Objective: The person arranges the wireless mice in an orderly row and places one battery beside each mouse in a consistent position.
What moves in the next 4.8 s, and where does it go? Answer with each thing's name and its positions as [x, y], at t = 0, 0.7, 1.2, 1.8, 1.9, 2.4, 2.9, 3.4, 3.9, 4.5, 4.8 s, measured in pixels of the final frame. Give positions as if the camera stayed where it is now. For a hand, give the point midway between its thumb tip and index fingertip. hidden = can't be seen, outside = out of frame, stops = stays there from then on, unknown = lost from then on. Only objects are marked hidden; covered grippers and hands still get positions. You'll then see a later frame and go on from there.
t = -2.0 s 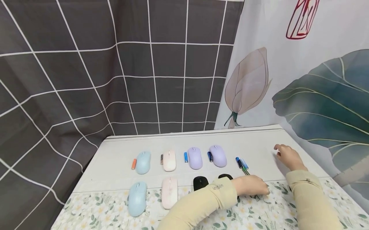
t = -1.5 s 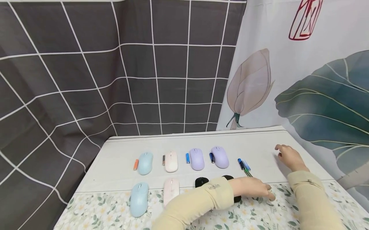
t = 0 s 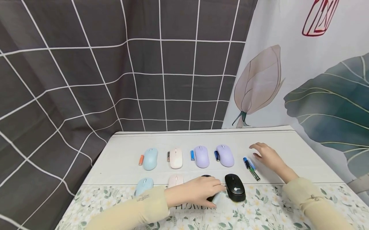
pale blue battery: [217, 197] [178, 187] [150, 182] [128, 192] [127, 194] [129, 195] [131, 193] [133, 193] stops
left hand: [224, 200] [184, 189] [155, 182] [132, 196] [132, 197] [132, 198] [134, 197] [136, 197] [137, 194] [135, 196] [134, 196]
right hand: [256, 152] [230, 163] [212, 175] [177, 210] [170, 211] [150, 205] [139, 196] [140, 198] [140, 197] [140, 197] [138, 195]

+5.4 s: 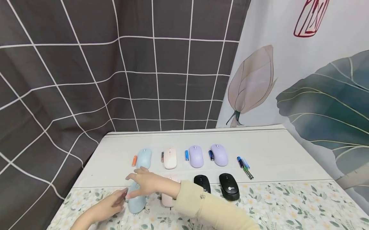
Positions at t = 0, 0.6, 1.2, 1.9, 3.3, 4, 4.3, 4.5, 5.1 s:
left hand: [128, 200] [125, 198] [128, 191] [161, 166] [241, 158] [247, 162] stops
right hand: [129, 189] [160, 165] [195, 152] [233, 152] [268, 148] [270, 144] [269, 145] [268, 145] [266, 142]

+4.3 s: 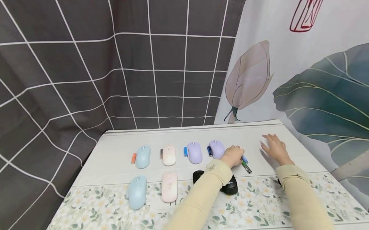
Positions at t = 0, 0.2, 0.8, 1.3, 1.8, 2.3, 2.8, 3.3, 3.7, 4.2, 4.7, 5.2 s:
black and blue battery: hidden hidden hidden [237, 156] [225, 151] [215, 150] [205, 154] [189, 158] [178, 164] [165, 170] [157, 178] [158, 185]
left hand: [244, 160] [244, 160] [243, 158] [240, 157] [229, 152] [220, 153] [209, 158] [193, 161] [182, 167] [169, 174] [161, 181] [162, 188]
right hand: [267, 140] [266, 140] [263, 137] [260, 136] [253, 133] [245, 133] [235, 134] [218, 141] [204, 150] [181, 171] [169, 188] [170, 189]

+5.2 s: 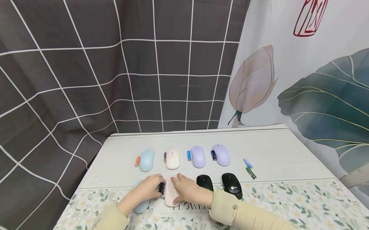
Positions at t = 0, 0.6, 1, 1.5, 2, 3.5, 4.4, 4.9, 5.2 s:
left hand: [166, 191] [167, 191] [167, 189] [164, 191] [166, 192] [213, 178] [222, 160] [244, 163] [256, 169]
right hand: [174, 193] [174, 193] [174, 193] [174, 193] [174, 193] [228, 154] [268, 150] [270, 149] [269, 147]

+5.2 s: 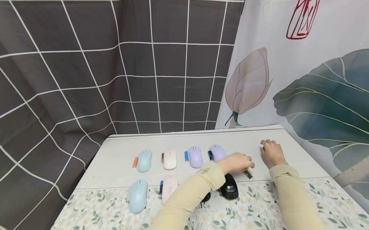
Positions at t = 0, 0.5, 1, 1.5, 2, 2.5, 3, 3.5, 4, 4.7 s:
green and black battery: [248, 173] [249, 174] [248, 178] [247, 173] [237, 170] [226, 167] [218, 166] [206, 169] [194, 173] [189, 182]
left hand: [253, 168] [252, 176] [251, 178] [250, 176] [239, 166] [231, 170] [223, 168] [211, 171] [200, 175] [193, 186]
right hand: [266, 147] [264, 147] [264, 148] [263, 149] [266, 149] [256, 145] [244, 144] [231, 149] [213, 158] [199, 187]

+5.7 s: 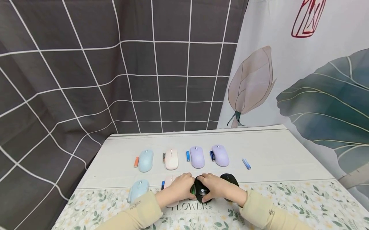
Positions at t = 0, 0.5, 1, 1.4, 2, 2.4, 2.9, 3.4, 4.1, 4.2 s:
left hand: [197, 194] [198, 194] [198, 193] [201, 185] [212, 179] [227, 170] [240, 162] [251, 157] [257, 170] [256, 170]
right hand: [202, 192] [202, 192] [202, 191] [204, 188] [223, 174] [239, 165] [257, 153] [276, 145] [283, 145] [283, 145]

